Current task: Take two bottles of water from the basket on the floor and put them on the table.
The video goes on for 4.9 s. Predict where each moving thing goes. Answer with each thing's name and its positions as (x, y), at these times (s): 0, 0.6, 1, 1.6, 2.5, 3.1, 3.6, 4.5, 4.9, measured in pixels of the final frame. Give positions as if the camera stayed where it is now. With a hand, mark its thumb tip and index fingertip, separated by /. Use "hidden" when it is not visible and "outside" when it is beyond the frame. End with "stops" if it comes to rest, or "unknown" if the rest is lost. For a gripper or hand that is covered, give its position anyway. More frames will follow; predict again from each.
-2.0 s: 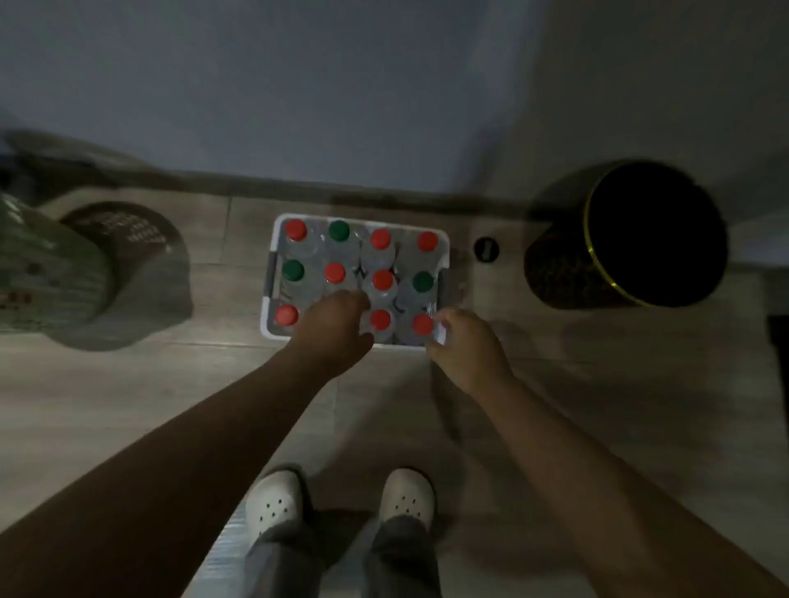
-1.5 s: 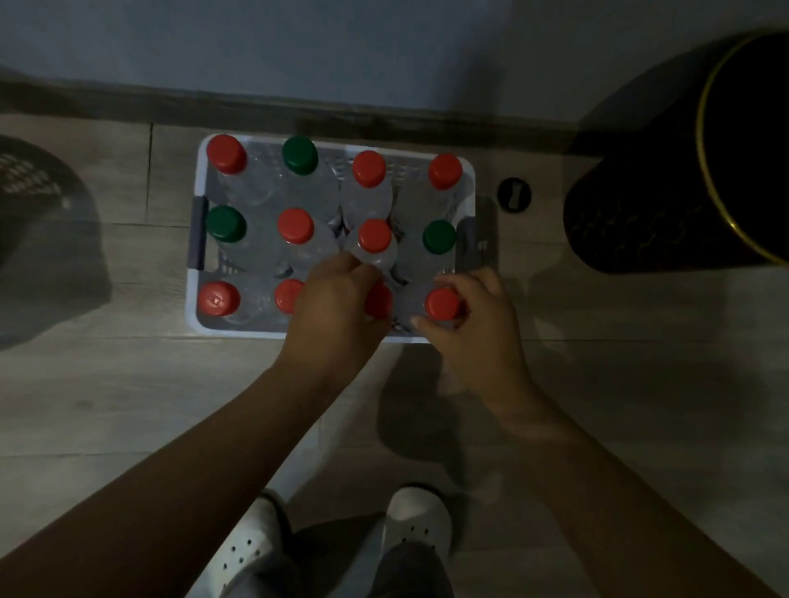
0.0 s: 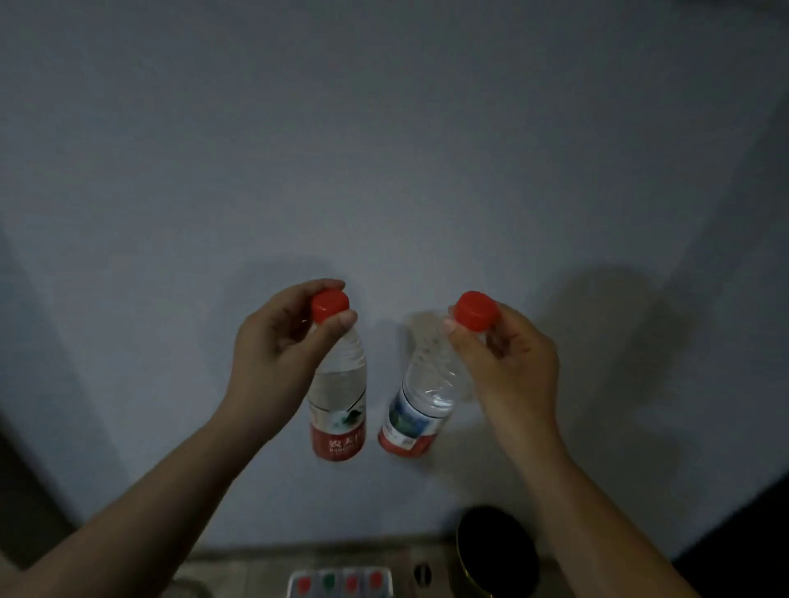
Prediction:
red-capped water bottle: (337, 385) (322, 44) (142, 5) hidden hidden hidden hidden hidden hidden
red-capped water bottle with picture label: (432, 382) (553, 75) (486, 74) hidden hidden hidden hidden hidden hidden
right hand: (445, 325)/(455, 311) outside unknown

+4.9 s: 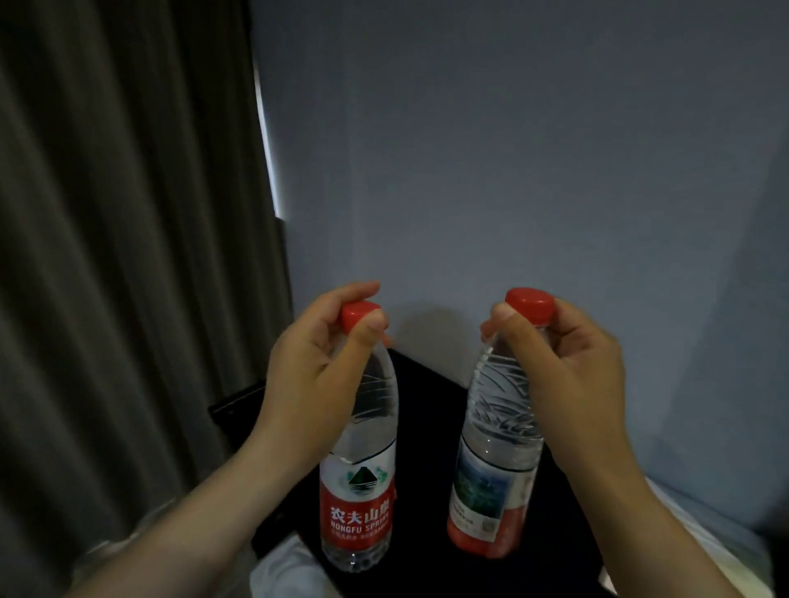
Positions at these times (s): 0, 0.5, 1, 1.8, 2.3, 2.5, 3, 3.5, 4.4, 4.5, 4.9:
red-capped water bottle: (359, 444) (425, 372) (498, 413) (529, 434) (530, 440) (529, 434) (525, 434) (525, 434) hidden hidden hidden
red-capped water bottle with picture label: (501, 432) (500, 405) (555, 452) (571, 464) (575, 471) (575, 471) (575, 471) (575, 471) hidden hidden hidden
left hand: (377, 317)/(384, 286) (446, 307)/(455, 294) (517, 372)/(522, 359) (543, 403)/(547, 393) (544, 410)/(548, 400) (538, 406)/(545, 388) (476, 465)/(495, 454) outside unknown
right hand: (500, 305)/(497, 315) (502, 337)/(509, 345) (554, 403)/(565, 402) (572, 430)/(583, 426) (580, 452)/(605, 445) (586, 477)/(598, 475) (520, 521)/(535, 516) outside unknown

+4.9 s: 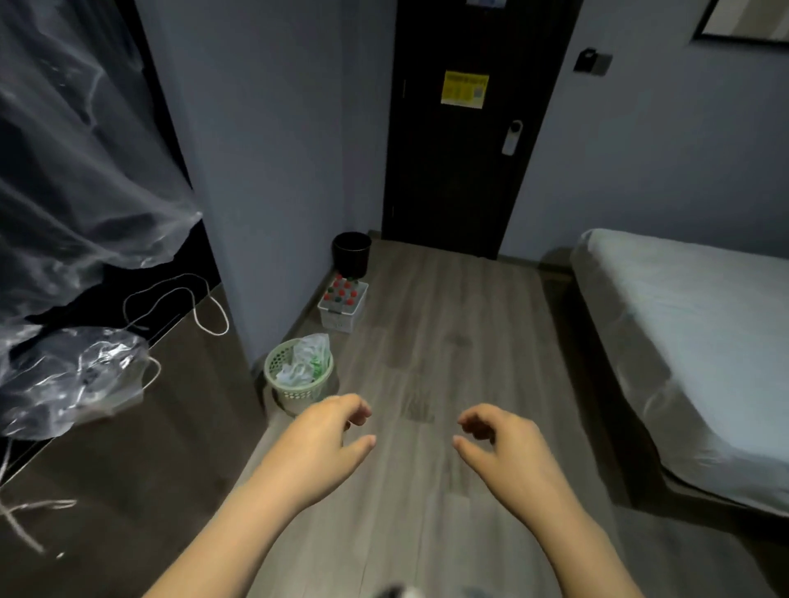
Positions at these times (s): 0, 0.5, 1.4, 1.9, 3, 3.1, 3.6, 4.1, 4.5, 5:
red-capped water bottle: hidden hidden (342, 294) (342, 294) (342, 294) (342, 294) (342, 294) (343, 292) (341, 257) (339, 185)
green-capped water bottle: hidden (352, 283) (352, 283) (352, 283) (352, 283) (352, 283) (352, 283) (351, 276) (355, 248) (354, 182)
left hand: (378, 435)/(376, 412) (400, 274)/(396, 267) (386, 189)/(383, 194) (374, 191)/(370, 193) (352, 251)/(348, 253) (350, 261)/(346, 263) (345, 291)/(340, 291) (347, 291)/(340, 291) (345, 256)/(339, 256) (342, 183)/(335, 182)
right hand: (453, 439)/(454, 422) (448, 270)/(446, 265) (424, 190)/(424, 189) (409, 182)/(409, 184) (362, 238)/(358, 239) (360, 249)/(356, 250) (354, 282)/(347, 279) (352, 277)/(350, 274) (357, 248)/(354, 245) (355, 181)/(351, 175)

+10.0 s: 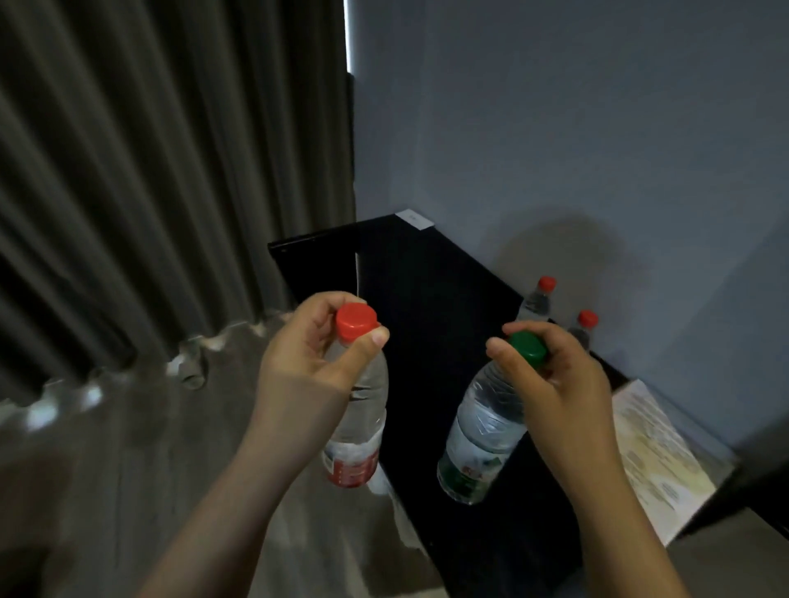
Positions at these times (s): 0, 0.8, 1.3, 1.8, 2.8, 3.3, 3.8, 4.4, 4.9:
red-capped water bottle: (356, 402) (424, 270) (451, 259) (477, 255) (475, 257) (473, 256) (473, 256) hidden hidden
green-capped water bottle: (489, 422) (466, 302) (471, 284) (484, 281) (508, 280) (508, 280) (508, 280) hidden hidden
left hand: (385, 334)/(376, 314) (432, 250)/(439, 232) (460, 242)/(466, 226) (485, 237)/(489, 227) (483, 237)/(487, 231) (450, 245)/(463, 239) (446, 326)/(467, 326) outside unknown
right hand: (494, 342)/(499, 330) (467, 260)/(479, 265) (477, 248)/(487, 256) (490, 247)/(500, 254) (502, 273)/(518, 271) (468, 290)/(484, 289) (450, 375)/(467, 386) outside unknown

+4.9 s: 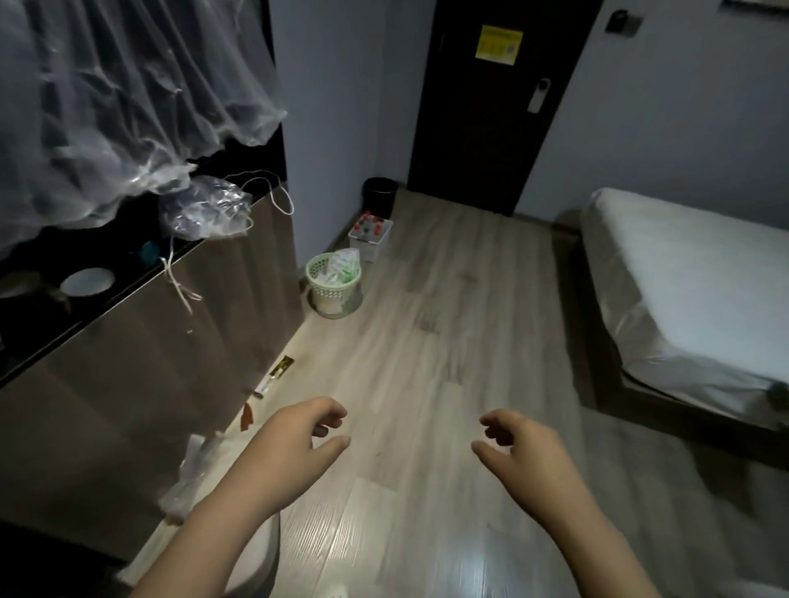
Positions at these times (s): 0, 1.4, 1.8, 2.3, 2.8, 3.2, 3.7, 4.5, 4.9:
green-capped water bottle: hidden (362, 225) (362, 225) (362, 225) (362, 225) (362, 225) (362, 225) (362, 224) (364, 203)
red-capped water bottle: hidden (369, 215) (369, 215) (369, 215) (369, 215) (369, 215) (369, 215) (369, 216) (373, 194)
left hand: (349, 438)/(351, 419) (430, 159)/(430, 156) (426, 137)/(426, 132) (411, 126)/(409, 125) (389, 126)/(385, 126) (380, 147)/(373, 148) (370, 197)/(362, 199) (365, 223)/(361, 223) (368, 204)/(363, 202)
right hand: (471, 443)/(477, 420) (480, 158)/(481, 155) (465, 135)/(466, 133) (443, 120)/(441, 120) (416, 119)/(414, 120) (399, 141)/(395, 143) (378, 190)/(374, 190) (371, 217)/(368, 216) (375, 195)/(373, 192)

